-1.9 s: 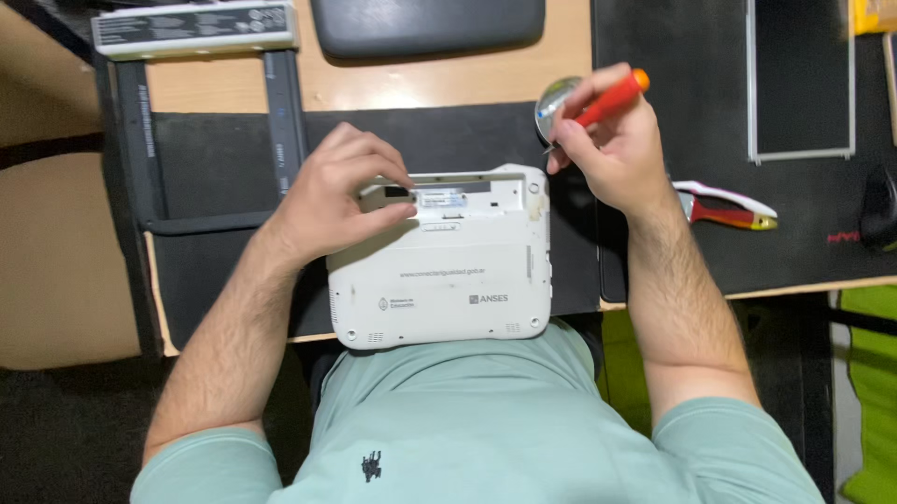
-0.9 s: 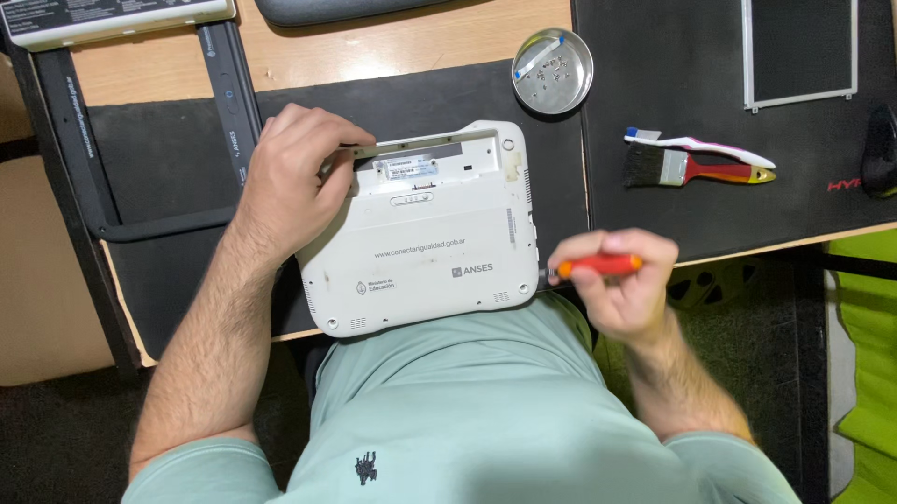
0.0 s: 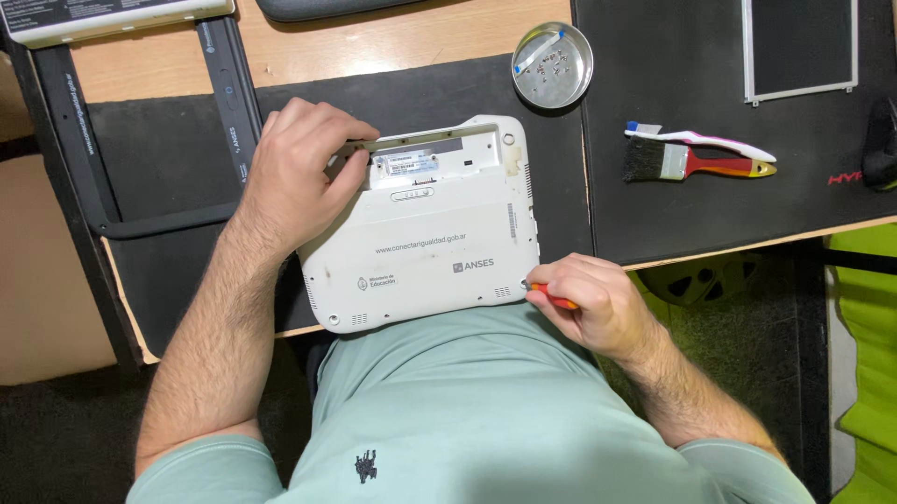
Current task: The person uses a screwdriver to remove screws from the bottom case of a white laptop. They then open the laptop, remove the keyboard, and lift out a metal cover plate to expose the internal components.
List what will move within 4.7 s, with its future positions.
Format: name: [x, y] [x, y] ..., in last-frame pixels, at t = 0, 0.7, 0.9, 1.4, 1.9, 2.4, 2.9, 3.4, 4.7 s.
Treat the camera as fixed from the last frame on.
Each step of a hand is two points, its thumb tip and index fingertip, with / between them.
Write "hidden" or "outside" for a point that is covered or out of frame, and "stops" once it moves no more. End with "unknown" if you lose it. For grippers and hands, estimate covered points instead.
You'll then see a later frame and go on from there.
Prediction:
right hand: [531, 293]/[549, 288] [528, 298]/[548, 292] [561, 338]/[541, 292] [573, 328]/[562, 296] [563, 321]/[550, 295] [565, 313]/[557, 296] [567, 307]/[540, 304] [566, 318]/[543, 286] [583, 298]/[534, 290]

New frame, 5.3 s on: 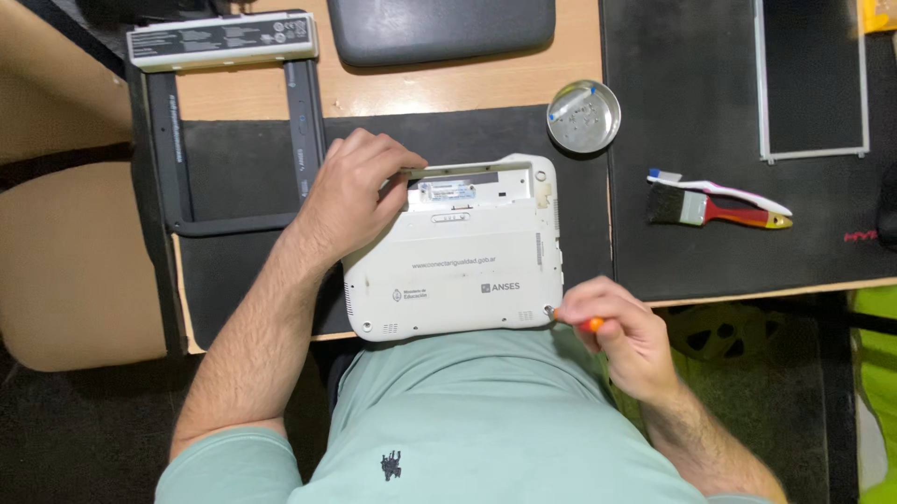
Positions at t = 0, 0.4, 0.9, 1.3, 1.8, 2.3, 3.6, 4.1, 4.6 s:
red and orange screwdriver: [582, 322] [585, 311] [593, 312] [590, 314] [605, 308] [669, 129] [540, 333] [532, 329] [530, 343]
right hand: [608, 326]/[567, 320] [619, 313]/[568, 292] [589, 328]/[574, 303] [585, 327]/[568, 304] [625, 325]/[600, 299] [621, 127]/[632, 121] [530, 342]/[575, 341] [519, 335]/[553, 336] [530, 347]/[518, 327]

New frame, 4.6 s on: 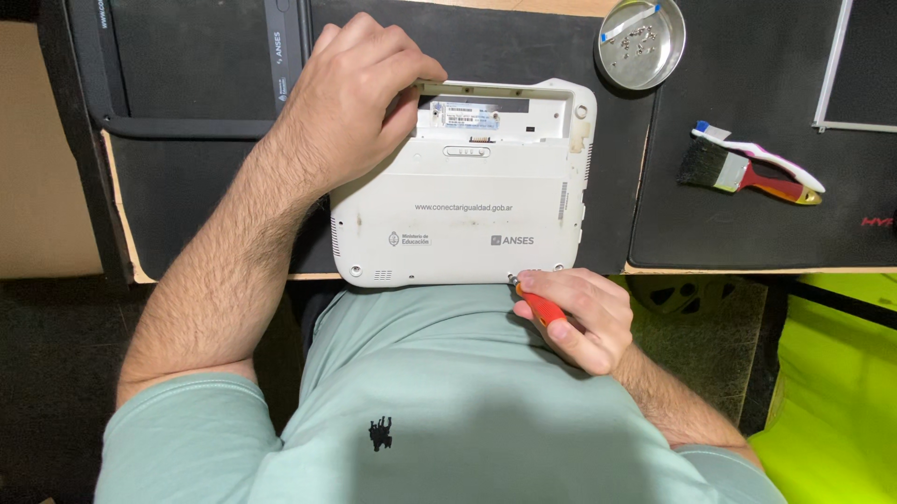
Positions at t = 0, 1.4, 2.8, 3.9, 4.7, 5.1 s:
red and orange screwdriver: [542, 308] [549, 307] [546, 306] [552, 311] [549, 298] [555, 291]
right hand: [542, 312]/[531, 289] [565, 311]/[523, 301] [558, 311]/[512, 296] [560, 335]/[557, 300] [550, 317]/[524, 287] [541, 303]/[549, 274]

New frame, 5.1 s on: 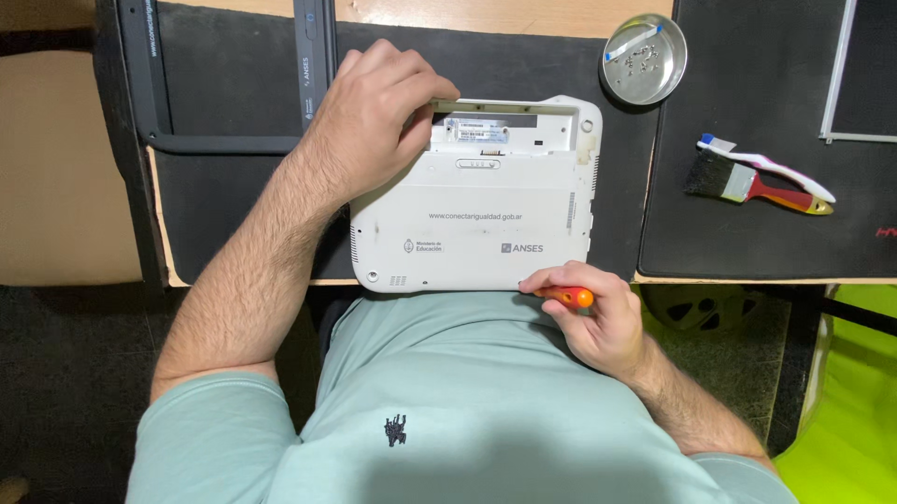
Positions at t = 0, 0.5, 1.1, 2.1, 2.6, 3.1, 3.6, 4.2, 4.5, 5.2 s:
red and orange screwdriver: [563, 295] [665, 197] [729, 73] [558, 252] [430, 299] [435, 305] [433, 311] [413, 316] [419, 346] [430, 325]
right hand: [550, 306]/[558, 279] [682, 193]/[685, 183] [692, 62]/[691, 59] [549, 265]/[595, 236] [435, 295]/[434, 301] [443, 311]/[426, 290] [445, 321]/[425, 297] [423, 349]/[405, 338] [407, 359]/[393, 352] [408, 348]/[411, 327]

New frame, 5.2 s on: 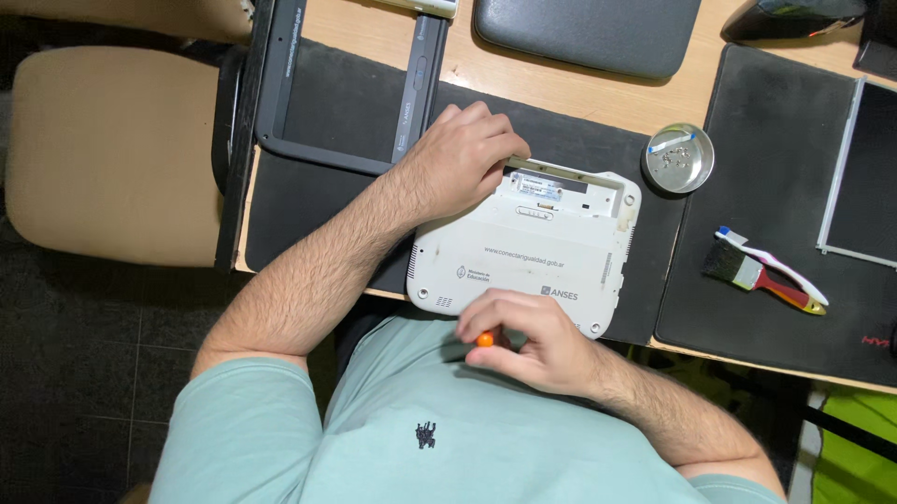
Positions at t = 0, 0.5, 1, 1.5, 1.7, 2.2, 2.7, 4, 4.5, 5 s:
red and orange screwdriver: [484, 337] [476, 335] [481, 338] [476, 339] [478, 342] [473, 343] [483, 337] [583, 268] [758, 158] [488, 267]
right hand: [462, 354]/[465, 337] [477, 324]/[452, 336] [463, 360]/[466, 335] [472, 336]/[448, 336] [460, 363]/[462, 338] [482, 345]/[446, 334] [481, 353]/[473, 333] [589, 275]/[598, 256] [736, 140]/[749, 148] [478, 273]/[470, 260]

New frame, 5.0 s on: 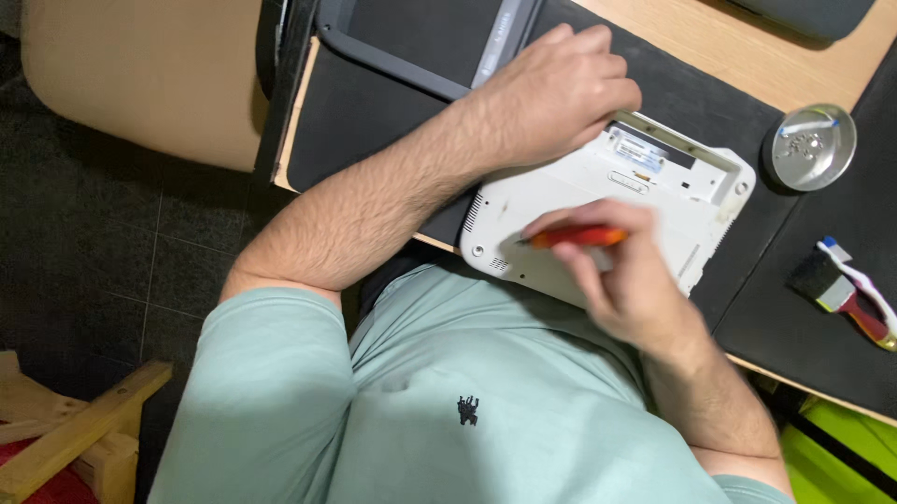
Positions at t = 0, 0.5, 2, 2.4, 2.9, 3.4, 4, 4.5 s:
red and orange screwdriver: [572, 237] [499, 261] [493, 262] [482, 289] [492, 281] [501, 274] [486, 273] [497, 274]
right hand: [558, 242]/[551, 225] [492, 257]/[499, 262] [479, 265]/[468, 255] [473, 318]/[467, 277] [484, 306]/[483, 267] [491, 298]/[490, 257] [492, 278]/[453, 258] [494, 297]/[505, 268]

